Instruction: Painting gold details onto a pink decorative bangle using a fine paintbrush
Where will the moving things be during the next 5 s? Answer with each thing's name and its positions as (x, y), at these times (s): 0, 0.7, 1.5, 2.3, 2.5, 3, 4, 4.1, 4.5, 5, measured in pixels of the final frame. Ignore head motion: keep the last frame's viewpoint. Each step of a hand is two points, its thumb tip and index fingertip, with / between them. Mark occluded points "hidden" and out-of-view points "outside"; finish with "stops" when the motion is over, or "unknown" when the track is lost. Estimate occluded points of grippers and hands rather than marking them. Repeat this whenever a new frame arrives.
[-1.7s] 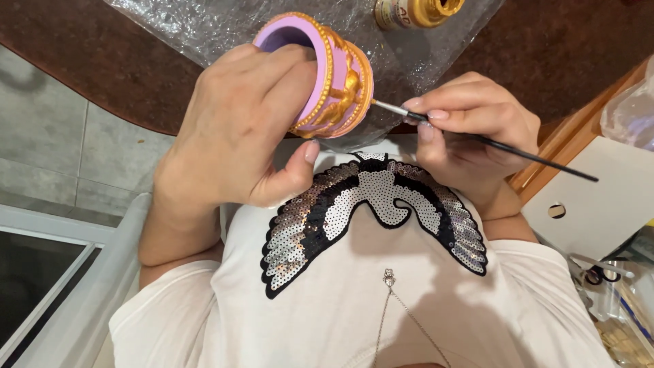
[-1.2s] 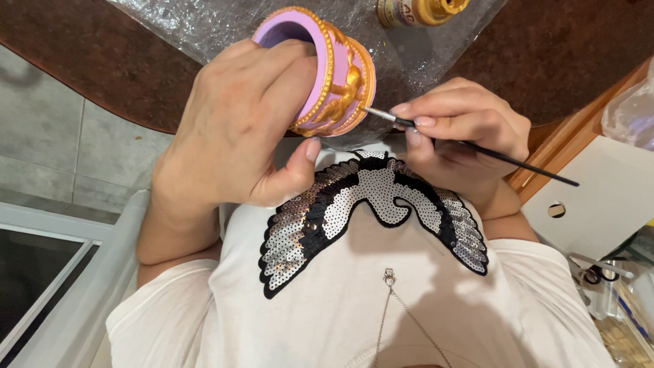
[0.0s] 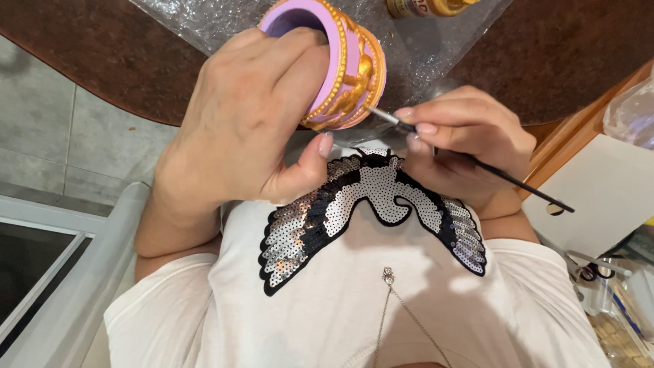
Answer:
fine black paintbrush: (471, 159) (468, 164) (454, 182) (452, 187) (451, 186) (467, 177) (498, 132) (480, 132) (427, 160) (438, 176)
left hand: (336, 134)/(318, 88) (336, 133)/(317, 85) (343, 135)/(326, 81) (347, 133)/(322, 87) (345, 133)/(324, 82) (345, 134)/(326, 86) (357, 140)/(334, 93) stops
right hand: (414, 138)/(419, 135) (409, 140)/(417, 140) (406, 150)/(412, 147) (401, 152)/(411, 150) (403, 151)/(410, 149) (408, 148)/(415, 144) (434, 101)/(443, 87) (421, 100)/(439, 85) (397, 142)/(412, 133) (386, 153)/(405, 145)

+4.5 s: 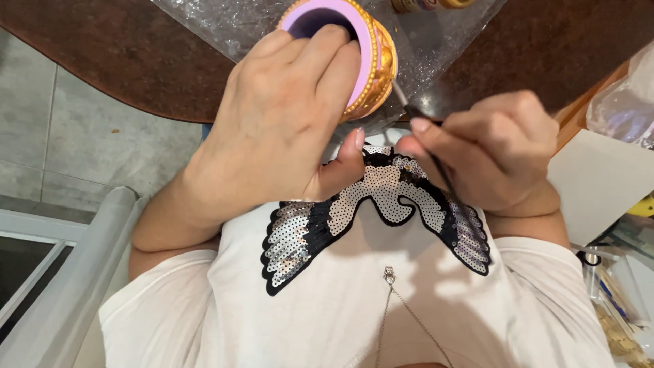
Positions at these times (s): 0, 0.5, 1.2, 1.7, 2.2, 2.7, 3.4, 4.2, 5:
pink and gold decorative bangle: (341, 56) (341, 56) (335, 51) (349, 46) (353, 42) (345, 49) (337, 49) stops
fine black paintbrush: (433, 155) (445, 170) (633, 60) (578, 97) (588, 99) (506, 147) (486, 142) (482, 143) (461, 159)
left hand: (364, 132)/(345, 86) (367, 135)/(345, 85) (342, 116)/(319, 78) (342, 81)/(333, 50) (347, 81)/(318, 59) (337, 85)/(321, 49) (341, 86)/(319, 49) (339, 86)/(319, 47) (340, 83)/(312, 48)
right hand: (403, 137)/(418, 129) (392, 148)/(412, 140) (623, 53)/(623, 44) (540, 40)/(534, 42) (542, 39)/(543, 49) (445, 114)/(461, 124) (427, 112)/(442, 121) (426, 114)/(436, 121) (422, 123)/(417, 140)

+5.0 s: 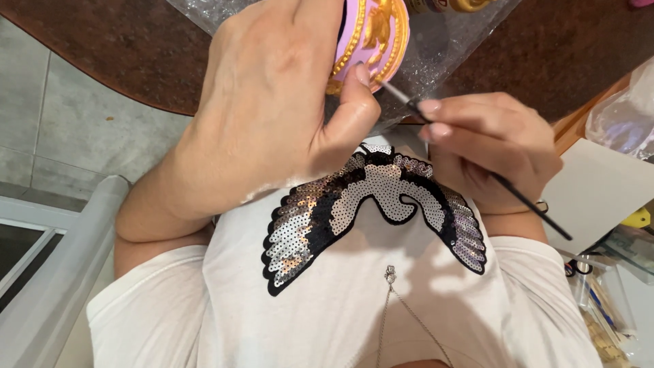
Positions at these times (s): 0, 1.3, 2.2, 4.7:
fine black paintbrush: (474, 159) (457, 167) (482, 157) (572, 112)
left hand: (360, 74)/(334, 35) (359, 69)/(335, 30) (344, 13)/(290, 43) unknown
right hand: (436, 120)/(429, 138) (415, 139)/(422, 138) (422, 109)/(437, 109) (526, 60)/(532, 70)

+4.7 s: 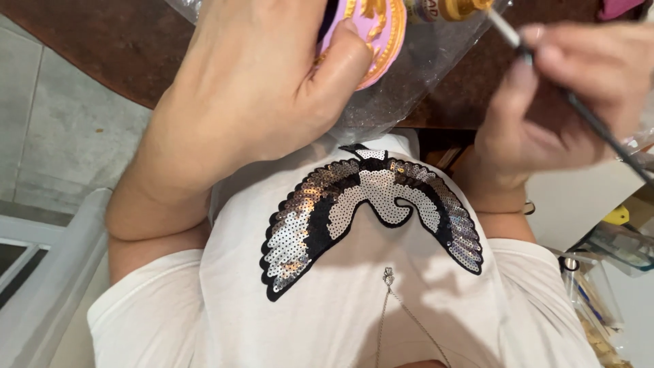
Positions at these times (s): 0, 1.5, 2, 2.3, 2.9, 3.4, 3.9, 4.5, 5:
pink and gold decorative bangle: hidden hidden (352, 22) (355, 25) (362, 28) (368, 28) (368, 34) (381, 43) (383, 41)
fine black paintbrush: (572, 99) (454, 153) (453, 152) (458, 150) (499, 141) (470, 159) (496, 152) (544, 46) (529, 38)
right hand: (528, 51)/(534, 60) (405, 107)/(413, 108) (404, 102)/(410, 112) (410, 105)/(416, 110) (425, 89)/(441, 93) (410, 106)/(420, 116) (424, 104)/(436, 102) (471, 39)/(485, 43) unknown

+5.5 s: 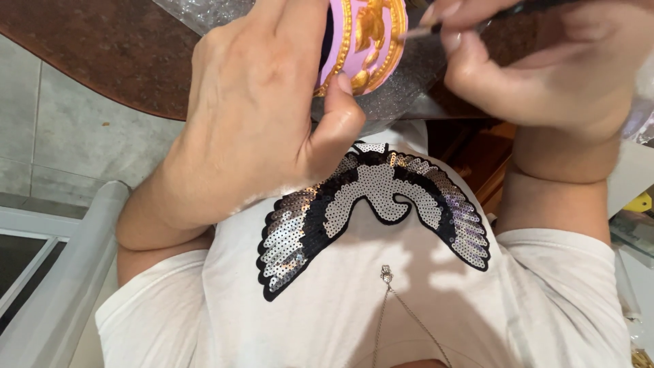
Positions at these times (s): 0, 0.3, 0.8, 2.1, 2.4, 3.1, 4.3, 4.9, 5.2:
fine black paintbrush: (511, 11) (528, 39) (527, 75) (486, 161) (473, 160) (455, 167) (469, 164) (498, 147) (480, 163)
left hand: (344, 83)/(326, 26) (341, 81)/(324, 32) (341, 81)/(316, 40) (336, 74)/(309, 37) (336, 75)/(308, 35) (340, 63)/(305, 44) (342, 76)/(307, 44) stops
right hand: (438, 27)/(448, 27) (439, 31)/(447, 39) (433, 55)/(445, 57) (418, 95)/(418, 111) (415, 102)/(411, 117) (409, 108)/(403, 116) (416, 96)/(411, 109) (422, 80)/(422, 93) (408, 102)/(412, 111)

